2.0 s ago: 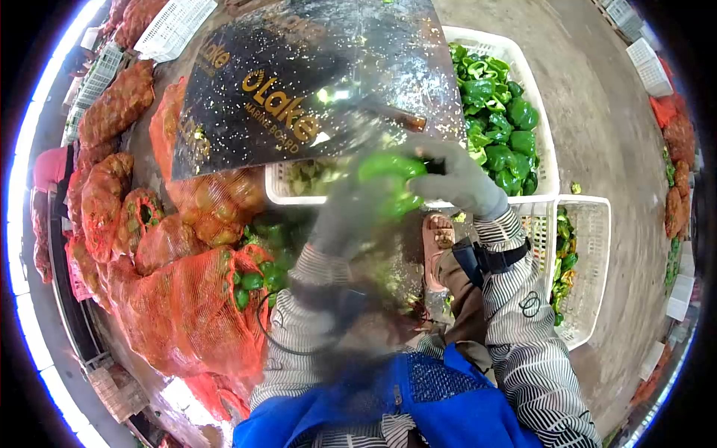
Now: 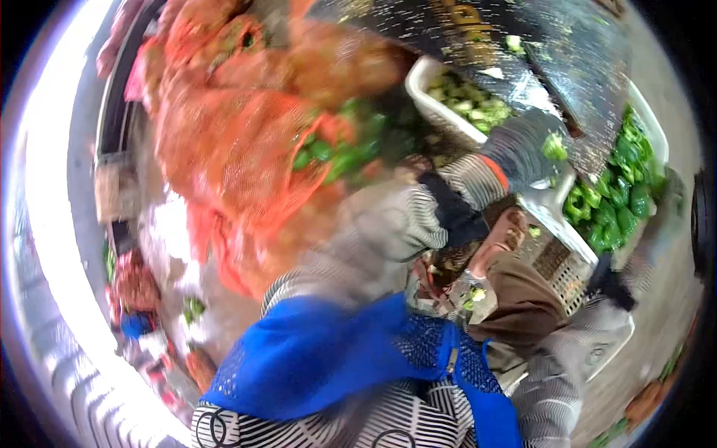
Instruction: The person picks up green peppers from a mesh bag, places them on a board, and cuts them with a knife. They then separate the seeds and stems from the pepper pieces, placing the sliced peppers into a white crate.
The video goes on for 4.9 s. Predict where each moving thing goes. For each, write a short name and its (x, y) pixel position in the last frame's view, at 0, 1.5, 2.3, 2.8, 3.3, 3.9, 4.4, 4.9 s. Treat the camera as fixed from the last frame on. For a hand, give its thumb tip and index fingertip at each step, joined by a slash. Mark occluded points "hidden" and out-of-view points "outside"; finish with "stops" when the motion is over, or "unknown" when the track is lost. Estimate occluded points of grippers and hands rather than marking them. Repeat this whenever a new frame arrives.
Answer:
knife with brown handle: (553, 96) (553, 96) (564, 93) (510, 112) (483, 87) hidden hidden hidden
green bell pepper: hidden hidden (425, 57) (489, 62) (486, 60) (480, 60) (483, 56) (461, 27)
left hand: (560, 168)/(552, 127) (354, 186)/(347, 165) (437, 75)/(413, 32) (485, 46)/(479, 39) (479, 51)/(480, 39) (473, 51)/(468, 39) (480, 42)/(476, 33) (454, 18)/(451, 9)
right hand: (655, 177)/(666, 164) (587, 107)/(598, 97) (557, 103)/(564, 97) (518, 105)/(524, 93) (491, 89)/(495, 85) (475, 96)/(485, 86) (459, 96)/(476, 95) (461, 62)/(470, 64)

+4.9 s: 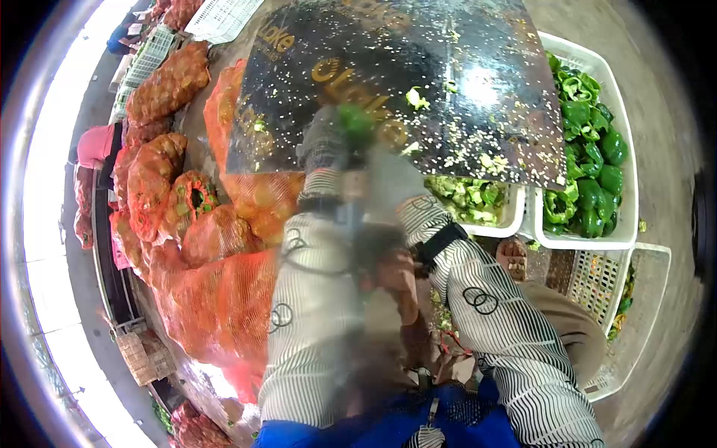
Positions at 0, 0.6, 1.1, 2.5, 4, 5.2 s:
knife with brown handle: hidden (403, 149) (405, 161) (401, 172) (408, 174) (413, 165)
green bell pepper: (354, 124) (413, 88) stops
green bell pepper: hidden hidden hidden (357, 139) hidden (306, 136)
left hand: (342, 121)/(336, 108) (324, 134)/(320, 126) (310, 282)/(301, 274) (369, 156)/(346, 121) (268, 191)/(274, 180) (337, 233)/(302, 195)
right hand: (372, 168)/(382, 160) (416, 147)/(414, 142) (427, 178)/(433, 172) (402, 184)/(401, 156) (422, 201)/(431, 191) (425, 200)/(431, 191)

